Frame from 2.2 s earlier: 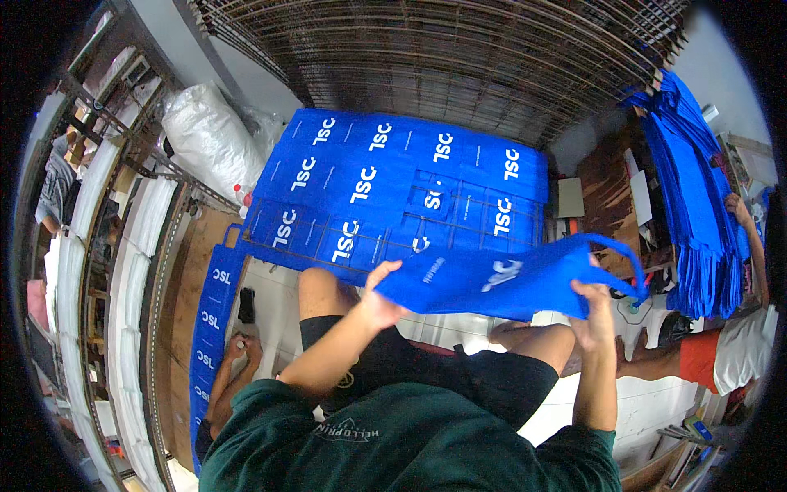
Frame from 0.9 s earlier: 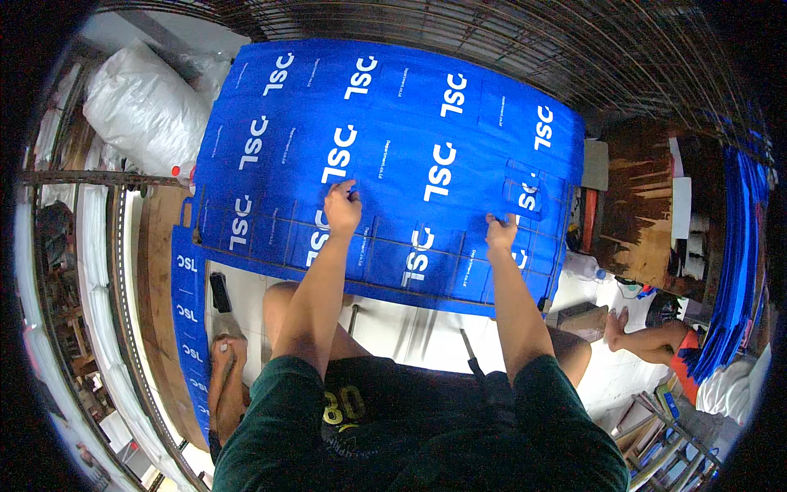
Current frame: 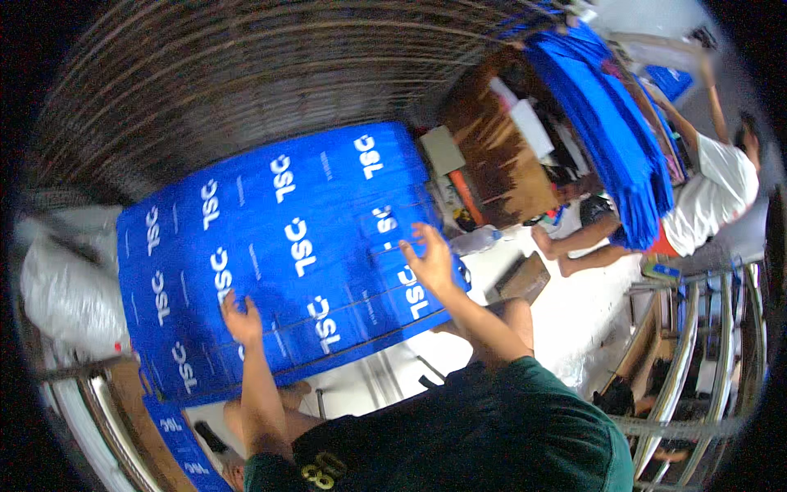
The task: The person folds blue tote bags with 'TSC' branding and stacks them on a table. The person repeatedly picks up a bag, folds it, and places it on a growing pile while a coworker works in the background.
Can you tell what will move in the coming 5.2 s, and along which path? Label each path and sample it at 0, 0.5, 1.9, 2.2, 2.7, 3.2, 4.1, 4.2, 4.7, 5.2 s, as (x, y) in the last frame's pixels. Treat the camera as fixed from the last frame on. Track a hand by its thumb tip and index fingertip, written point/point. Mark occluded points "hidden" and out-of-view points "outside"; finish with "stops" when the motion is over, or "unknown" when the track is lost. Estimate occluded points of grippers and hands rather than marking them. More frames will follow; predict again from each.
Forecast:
stack of plain blue tote bags: (596, 135) (596, 135) (577, 125) (596, 143) (597, 138) (616, 186) (642, 126) (640, 118) (634, 116) (634, 116)
left hand: (247, 298)/(233, 289) (368, 258)/(350, 240) (566, 116)/(549, 115) (572, 125)/(566, 128) (595, 139)/(568, 120) (593, 147)/(574, 126) (572, 211)/(538, 177) (510, 269)/(474, 244) (375, 391)/(346, 371) (385, 398)/(363, 377)
right hand: (407, 243)/(419, 229) (588, 171)/(606, 143) (629, 235)/(615, 224) (630, 246)/(618, 237) (639, 236)/(610, 215) (636, 257)/(629, 252) (653, 142)/(646, 139) (653, 137)/(645, 135) (675, 178)/(659, 169) (701, 177)/(674, 165)

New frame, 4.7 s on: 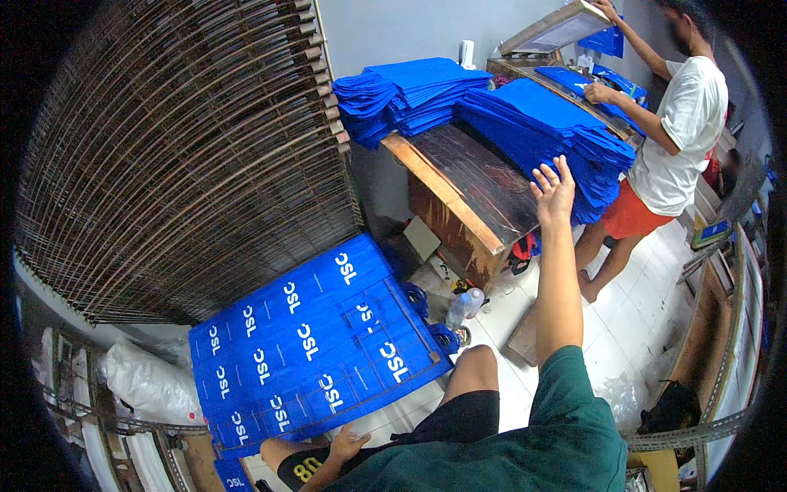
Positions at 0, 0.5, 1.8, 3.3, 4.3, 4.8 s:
left hand: (369, 440)/(351, 427) (374, 444)/(358, 429) (383, 382)/(432, 378) (336, 356)/(331, 352) (337, 354)/(326, 349) (329, 393)/(320, 387)
right hand: (562, 155)/(554, 157) (627, 117)/(601, 128) unknown

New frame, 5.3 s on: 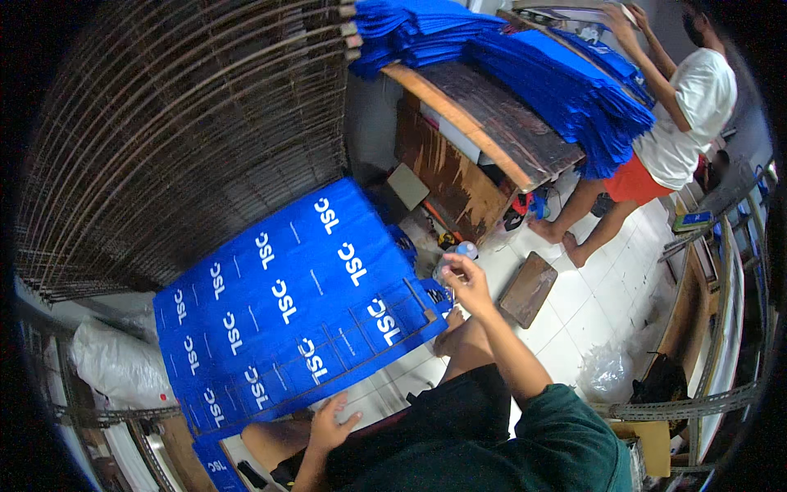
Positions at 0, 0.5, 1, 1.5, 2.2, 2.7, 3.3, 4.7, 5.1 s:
blue tote bag with white logo: hidden hidden (576, 56) (579, 60) (590, 49) (337, 330) (152, 336) (215, 410) (215, 409)
left hand: (360, 416)/(346, 396) (358, 412)/(346, 401) (354, 416)/(341, 406) (359, 415)/(345, 406) (405, 343)/(390, 319) (351, 298)/(369, 297) (151, 347)/(141, 336) (242, 434)/(228, 440) (243, 433)/(229, 440)
right hand: (446, 272)/(448, 256) (613, 77)/(602, 74) (612, 73)/(622, 72) (609, 90)/(615, 84) (638, 60)/(637, 46) (425, 332)/(400, 332) (292, 357)/(287, 368) (267, 369)/(262, 364) (268, 366)/(265, 362)

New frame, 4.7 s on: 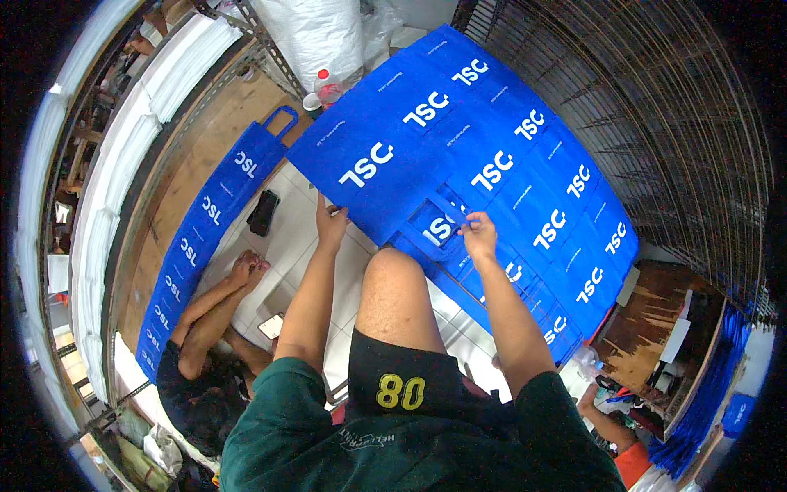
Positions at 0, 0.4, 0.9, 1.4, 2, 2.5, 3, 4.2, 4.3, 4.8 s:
blue tote bag with white logo: hidden hidden hidden hidden (715, 415) (723, 427) (589, 393) (443, 230) stops
left hand: (346, 210)/(320, 190) (347, 210)/(319, 190) (348, 208)/(321, 189) (339, 221)/(324, 203) (497, 283)/(497, 257) (563, 401)/(565, 383) (518, 329)/(524, 321) (377, 224)/(358, 205) stops
right hand: (464, 227)/(468, 218) (466, 224)/(468, 219) (466, 225)/(472, 219) (629, 346)/(639, 339) (693, 461)/(694, 436) unknown

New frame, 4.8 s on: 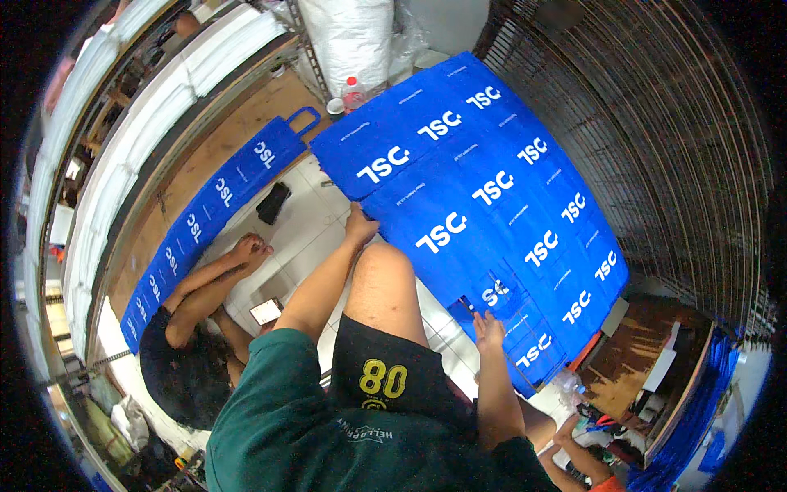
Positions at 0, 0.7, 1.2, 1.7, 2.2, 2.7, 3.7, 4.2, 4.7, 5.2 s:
left hand: (378, 220)/(362, 204) (366, 207)/(352, 181) (474, 243)/(476, 208) (464, 407)/(489, 380) (449, 376)/(458, 350) (452, 380)/(460, 354) (457, 412)/(470, 392) (446, 406)/(442, 389) (461, 395)/(457, 376) (464, 397)/(466, 374)
right hand: (488, 314)/(488, 315) (474, 316)/(476, 320) (549, 422)/(560, 427) (535, 435)/(542, 444) (537, 431)/(544, 434) (537, 436)/(524, 429) (536, 434)/(530, 441) (478, 371)/(484, 367) (486, 374)/(489, 371) (486, 375)/(489, 371)

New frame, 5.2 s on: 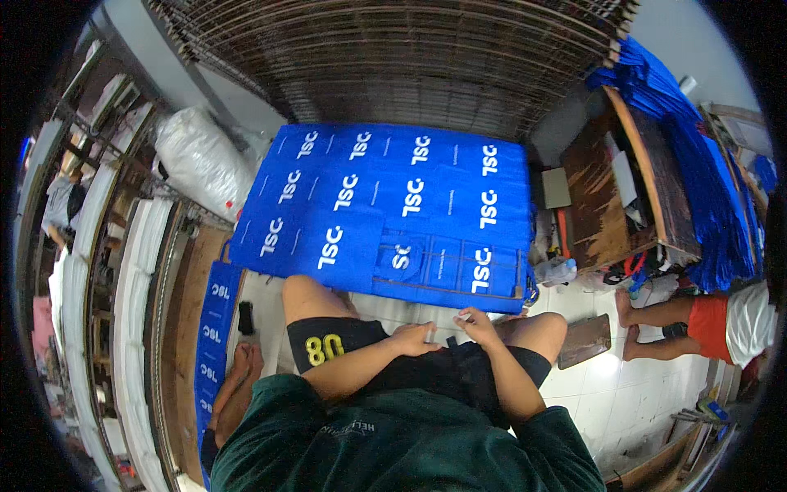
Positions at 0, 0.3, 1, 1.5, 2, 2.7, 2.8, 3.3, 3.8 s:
left hand: (440, 349)/(433, 331) (441, 348)/(434, 328) (443, 350)/(437, 331) (443, 349)/(438, 329) (442, 348)/(436, 331) (436, 309)/(456, 326) (428, 309)/(455, 327) (457, 367)/(500, 352) (429, 320)/(456, 291)
right hand: (454, 321)/(461, 317) (456, 320)/(462, 316) (458, 320)/(464, 316) (458, 320)/(464, 316) (457, 321)/(463, 318) (465, 316)/(468, 313) (466, 304)/(465, 308) (504, 288)/(462, 270) (487, 288)/(467, 272)

